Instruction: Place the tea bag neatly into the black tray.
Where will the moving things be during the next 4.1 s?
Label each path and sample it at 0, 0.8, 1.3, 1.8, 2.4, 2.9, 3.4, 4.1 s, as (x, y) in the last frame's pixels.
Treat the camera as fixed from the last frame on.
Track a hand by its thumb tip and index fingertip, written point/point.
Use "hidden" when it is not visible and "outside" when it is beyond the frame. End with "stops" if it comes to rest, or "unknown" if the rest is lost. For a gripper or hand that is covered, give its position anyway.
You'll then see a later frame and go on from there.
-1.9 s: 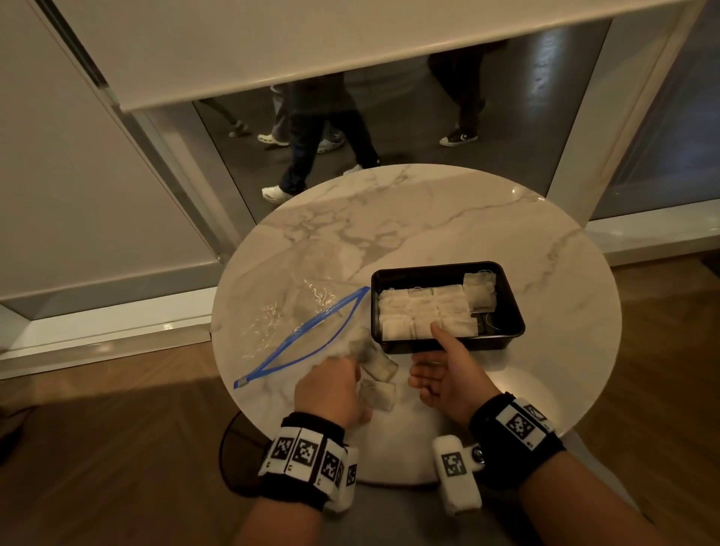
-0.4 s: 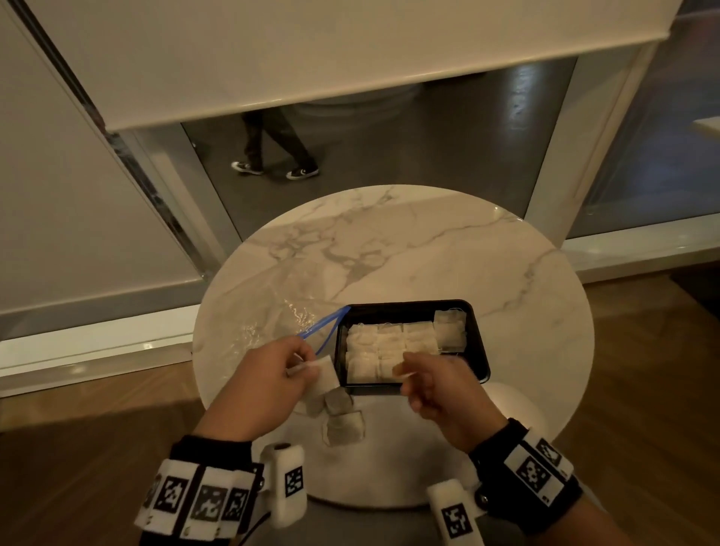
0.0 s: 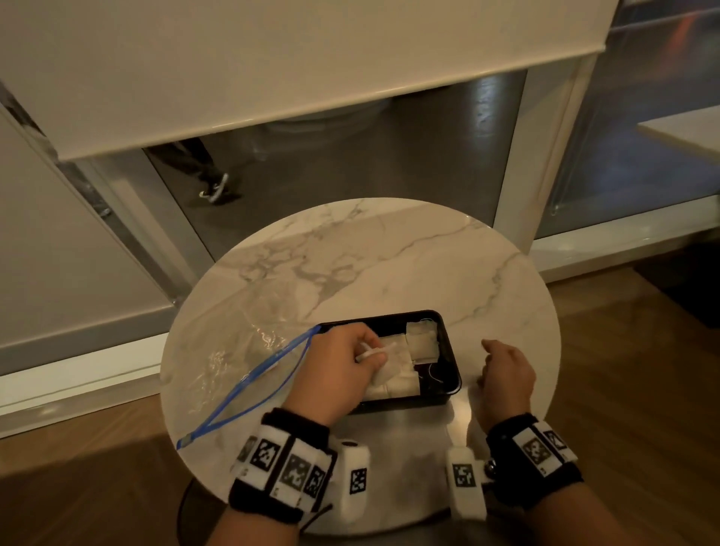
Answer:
clear zip bag with blue seal: (238, 355) (238, 355) (238, 355) (238, 355) (238, 355) (238, 355) (223, 348) (218, 338)
white tea bag: (376, 355) (427, 358) (423, 352) (427, 348) stops
left hand: (385, 353)/(385, 352) (421, 347)/(430, 348) (420, 342)/(410, 333) (426, 370)/(417, 384) (403, 353)/(417, 351) (328, 369)/(315, 362) (257, 411)/(261, 394) (201, 394)/(193, 341)
right hand: (484, 344)/(480, 347) (444, 349)/(441, 356) (445, 349)/(442, 360) (444, 348)/(441, 362) (444, 347)/(443, 363) (459, 343)/(454, 357) (416, 334)/(416, 335) (246, 406)/(254, 407)

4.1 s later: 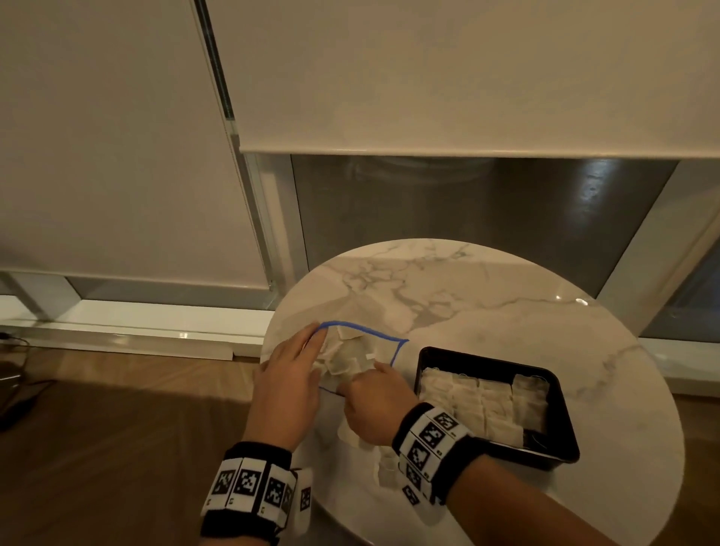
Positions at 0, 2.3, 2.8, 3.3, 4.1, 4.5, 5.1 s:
clear zip bag with blue seal: (343, 332) (361, 297) (366, 291) (341, 298) (358, 308) (350, 317) (350, 343)
bunch of white tea bags: hidden hidden hidden (344, 301) (422, 364) (460, 410) (447, 452)
left hand: (317, 375)/(325, 327) (384, 360)/(413, 357) (374, 382)/(396, 370) (332, 365)/(366, 327) (319, 350)/(339, 311) (337, 370)/(341, 358) (415, 431)/(416, 434)

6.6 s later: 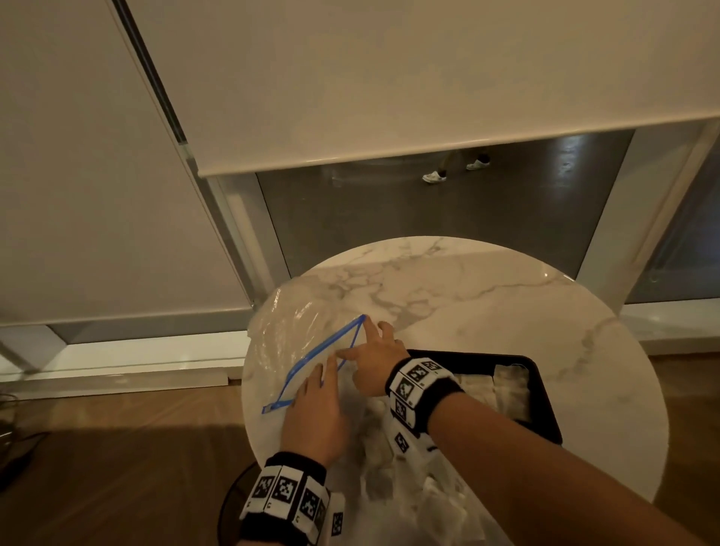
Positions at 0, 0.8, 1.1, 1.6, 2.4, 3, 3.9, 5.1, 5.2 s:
clear zip bag with blue seal: (304, 335) (284, 337) (287, 351) (313, 347) (313, 331) (323, 341) stops
white tea bag: hidden hidden hidden hidden (325, 385) (408, 396) (428, 395) (457, 391) (456, 387)
left hand: (340, 402)/(328, 352) (313, 370)/(312, 356) unknown
right hand: (359, 377)/(337, 351) (326, 358)/(306, 345) (342, 384)/(305, 374) (343, 384)/(315, 377) (365, 361)/(358, 366) (432, 393)/(429, 398) (455, 393)/(450, 396) (475, 387)/(473, 389) (473, 394)/(471, 393)

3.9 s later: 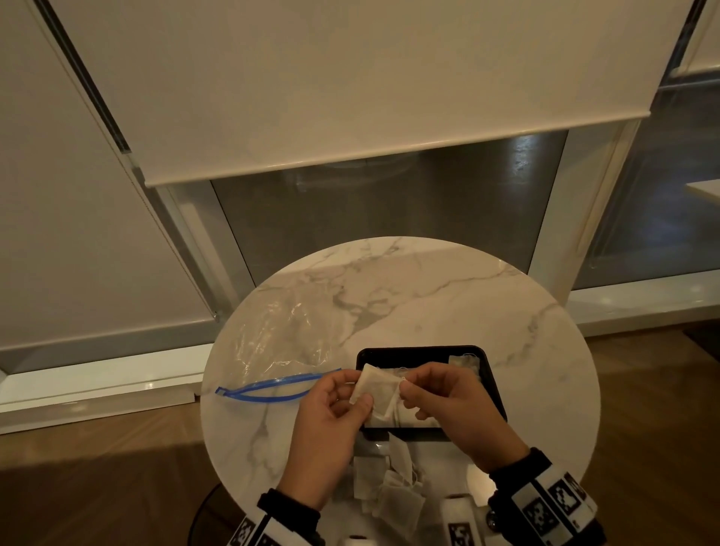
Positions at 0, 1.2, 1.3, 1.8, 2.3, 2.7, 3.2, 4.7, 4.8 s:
white tea bag: (377, 391) (402, 384) (402, 381) (409, 373) (467, 380) (455, 378) stops
left hand: (368, 396)/(364, 375) (385, 387)/(386, 373) (386, 385)/(385, 374) (394, 382)/(392, 374) (388, 408)/(367, 392) (389, 410)/(364, 393) (383, 399)/(363, 381) (383, 411)/(389, 406) (382, 410)/(388, 405)
right hand: (404, 386)/(400, 390) (421, 379)/(419, 381) (420, 386)/(418, 385) (425, 380)/(422, 379) (485, 371)/(478, 369) (471, 375)/(464, 376) (456, 370)/(453, 362) (416, 424)/(419, 431) (418, 425)/(418, 431)

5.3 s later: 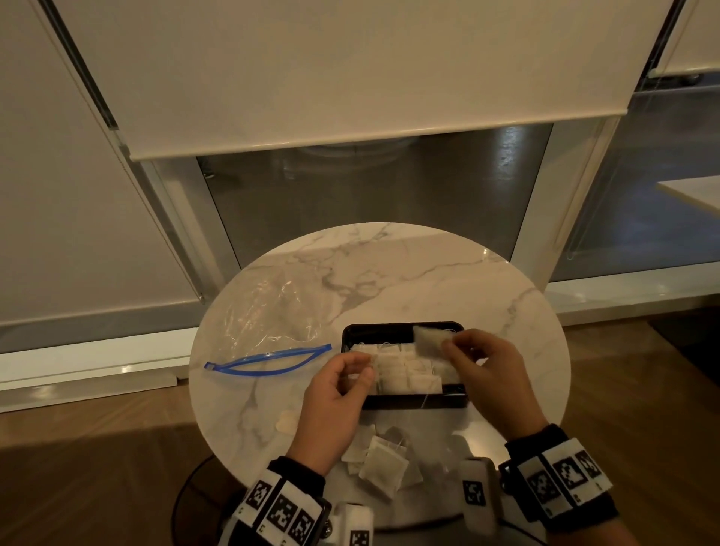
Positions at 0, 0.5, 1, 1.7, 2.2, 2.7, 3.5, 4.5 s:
white tea bag: (432, 342) (417, 372) (416, 377) (452, 364) (449, 358) (445, 365) hidden (447, 370)
left hand: (369, 369)/(373, 358) (399, 377)/(399, 353) (402, 377)/(406, 374) (370, 391)/(369, 388) (368, 393)/(367, 389) (367, 393)/(367, 388) (382, 404)/(384, 399) (386, 444)/(383, 435)
right hand: (444, 346)/(441, 346) (433, 367)/(427, 369) (432, 369)/(429, 371) (458, 347)/(453, 349) (454, 337)/(447, 341) (449, 356)/(445, 360) (427, 365)/(431, 377) (397, 421)/(399, 423)

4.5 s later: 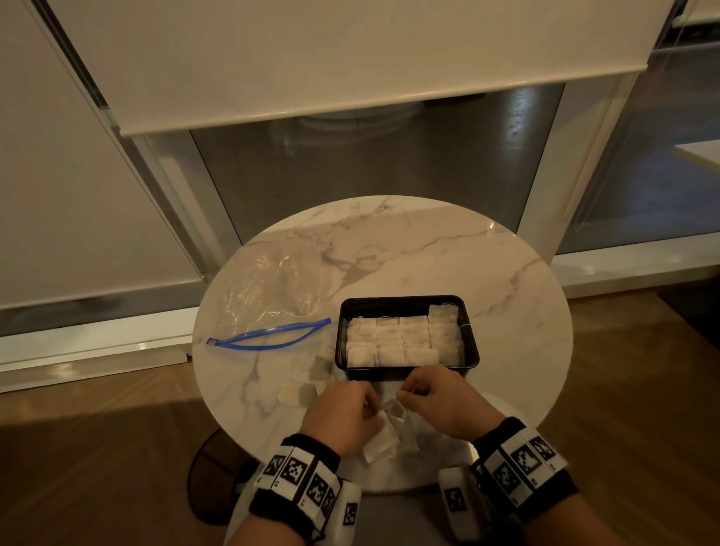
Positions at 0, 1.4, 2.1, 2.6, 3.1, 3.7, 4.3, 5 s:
white tea bag: (391, 412) (390, 420) (373, 395) (389, 358) (395, 361) (451, 329) (446, 346) (441, 335)
left hand: (385, 414)/(382, 406) (385, 448)/(383, 417) (372, 371)/(365, 364) (379, 358)/(378, 350) (393, 360)/(391, 359) (370, 355)/(372, 352) stops
right hand: (396, 392)/(398, 394) (393, 401)/(392, 401) (385, 390)/(385, 390) (404, 350)/(401, 355) (403, 351)/(400, 356) (458, 319)/(453, 319) (450, 347)/(445, 345) (445, 319)/(435, 304)

